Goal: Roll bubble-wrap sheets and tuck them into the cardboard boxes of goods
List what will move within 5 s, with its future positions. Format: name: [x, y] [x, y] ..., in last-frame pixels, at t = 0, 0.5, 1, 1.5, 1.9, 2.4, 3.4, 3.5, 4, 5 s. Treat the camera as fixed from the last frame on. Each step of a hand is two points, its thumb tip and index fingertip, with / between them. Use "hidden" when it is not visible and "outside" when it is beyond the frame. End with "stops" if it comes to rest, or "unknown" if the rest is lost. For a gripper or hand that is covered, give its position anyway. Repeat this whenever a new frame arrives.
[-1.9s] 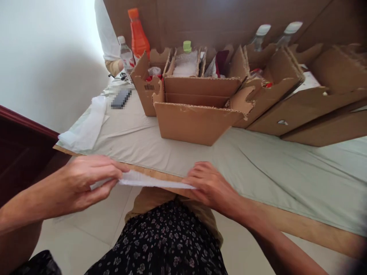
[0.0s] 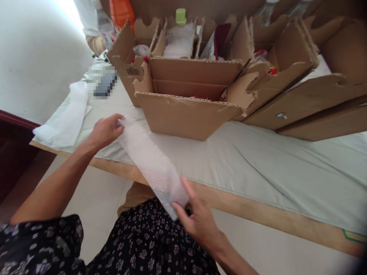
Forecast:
bubble-wrap sheet: [150, 164] [144, 156] [138, 148] [138, 145] [138, 147] [138, 151] [137, 155] [138, 156] [141, 159] [145, 163]
left hand: [123, 124]/[123, 120] [128, 187]/[143, 174] [133, 171]/[130, 158] [132, 174]/[126, 160] [139, 180]/[140, 174] [133, 171]/[132, 165] [129, 172]/[130, 162] [131, 177]/[130, 165] [129, 166]/[129, 157] [140, 176]/[142, 165]
right hand: [178, 200]/[181, 174] [155, 203]/[151, 192] [158, 185]/[153, 169] [158, 175]/[148, 169] [154, 173]/[144, 170] [154, 170]/[150, 160] [148, 175]/[142, 170] [147, 174]/[142, 169] [147, 173]/[143, 166] [149, 170]/[147, 161]

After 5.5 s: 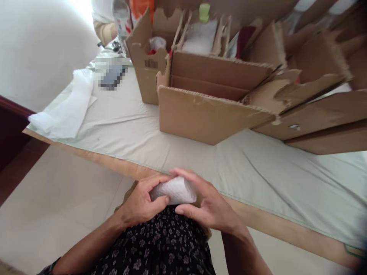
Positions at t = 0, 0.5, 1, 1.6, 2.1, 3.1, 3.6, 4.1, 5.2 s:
bubble-wrap sheet: [175, 191] [193, 184] [210, 147] [228, 105] [196, 84] [122, 35] stops
cardboard box of red snack packets: [211, 103] [211, 103] [211, 103] [211, 103] [211, 103] [240, 88] [160, 125] [85, 113] [99, 79]
left hand: [167, 195]/[174, 183] [172, 182]/[179, 169] [180, 108]/[193, 100] [177, 113]/[189, 111] [177, 114]/[189, 112] [180, 129]/[170, 95] [140, 161]/[117, 138] [118, 167]/[72, 153] [127, 122]/[81, 105]
right hand: [176, 207]/[176, 168] [210, 185]/[205, 173] unknown

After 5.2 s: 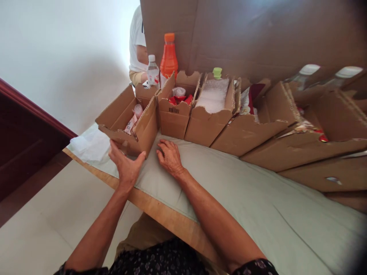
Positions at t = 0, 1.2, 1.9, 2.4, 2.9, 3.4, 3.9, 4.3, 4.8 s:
cardboard box of red snack packets: [131, 122] [146, 103] stops
bubble-wrap sheet: [92, 144] [101, 132] [162, 182] [206, 203] [201, 194] [201, 192] [199, 190] [201, 192] [209, 195]
left hand: [144, 153]/[111, 138] [113, 146]/[110, 140] [156, 209]/[160, 213] [150, 180]/[156, 182] [151, 179]/[153, 178] [160, 190]/[163, 189] [172, 190]/[177, 184] [171, 189]/[179, 184] [176, 186]/[186, 178]
right hand: [157, 151]/[154, 145] [162, 148]/[158, 148] [161, 148]/[161, 149] [271, 208]/[279, 186] [235, 222]/[237, 202] [282, 221]/[285, 212] [243, 224]/[237, 211] [246, 197]/[241, 191] [249, 200]/[245, 192]

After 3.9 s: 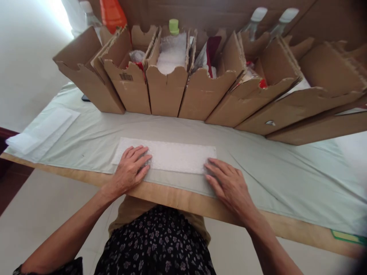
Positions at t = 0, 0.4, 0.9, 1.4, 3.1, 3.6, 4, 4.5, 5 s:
bubble-wrap sheet: [166, 156] [169, 157] [174, 157] [178, 159] [44, 141] [59, 150] [35, 126] outside [57, 130]
left hand: [147, 164]/[152, 158] [146, 163]/[153, 157] [149, 159]/[157, 149] [159, 152]/[170, 139] [24, 166]/[27, 159] [47, 150]/[48, 153] unknown
right hand: [208, 174]/[204, 166] [211, 152]/[208, 149] [214, 154]/[211, 149] [224, 164]/[218, 167] [206, 155]/[206, 149] stops

